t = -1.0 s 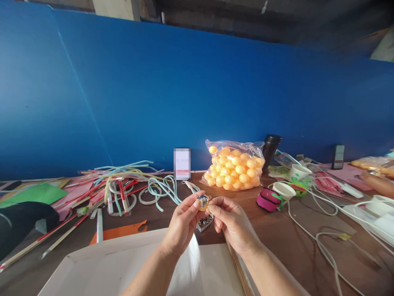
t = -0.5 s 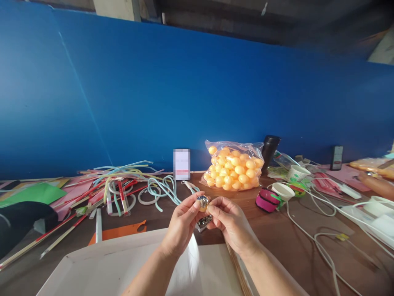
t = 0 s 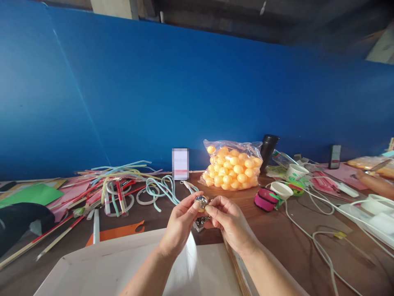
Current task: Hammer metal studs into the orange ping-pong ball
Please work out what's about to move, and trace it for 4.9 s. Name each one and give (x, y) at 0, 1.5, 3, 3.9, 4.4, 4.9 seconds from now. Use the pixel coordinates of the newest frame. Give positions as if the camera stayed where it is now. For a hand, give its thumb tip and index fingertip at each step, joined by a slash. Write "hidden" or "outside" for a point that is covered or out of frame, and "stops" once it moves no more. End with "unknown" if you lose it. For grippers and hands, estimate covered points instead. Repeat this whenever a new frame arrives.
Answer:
orange ping-pong ball with metal studs: (201, 203) (194, 200) (196, 202) (190, 197) stops
small wooden-handled hammer: (236, 266) (236, 266) (236, 266) (227, 245) (237, 232) (223, 221)
left hand: (199, 201)/(204, 193) (189, 197)/(194, 191) (192, 199)/(196, 192) (183, 195)/(189, 187) stops
right hand: (207, 205)/(211, 210) (187, 179)/(179, 168) (203, 185)/(196, 173) (217, 222)/(220, 219) (223, 204)/(215, 211) (220, 220)/(214, 200)

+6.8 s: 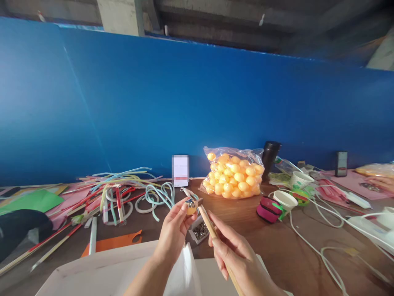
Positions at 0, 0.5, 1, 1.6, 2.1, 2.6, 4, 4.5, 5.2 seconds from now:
small wooden-handled hammer: (220, 245) (221, 245) (219, 248) (221, 251) (219, 251) (228, 246) (219, 254) stops
right hand: (216, 234)/(208, 212) (220, 234)/(210, 210) (217, 233)/(208, 211) (217, 236)/(208, 213) (216, 235)/(207, 213) (225, 231)/(215, 209) (216, 237)/(207, 214) (221, 240)/(210, 215) (217, 238)/(206, 216)

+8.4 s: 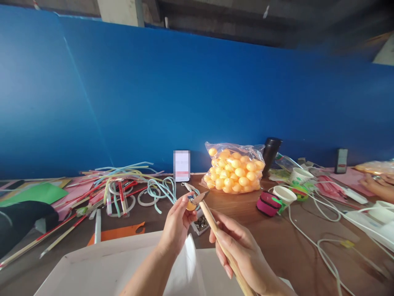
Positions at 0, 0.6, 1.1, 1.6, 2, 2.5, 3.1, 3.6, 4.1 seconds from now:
small wooden-handled hammer: (222, 242) (222, 242) (221, 241) (220, 242) (221, 240) (221, 241) (227, 236) (223, 239) (222, 240)
right hand: (217, 228)/(207, 209) (222, 232)/(209, 211) (219, 229)/(207, 210) (218, 228)/(207, 210) (219, 228)/(208, 210) (219, 228)/(209, 209) (229, 228)/(216, 208) (224, 230)/(212, 210) (220, 231)/(209, 211)

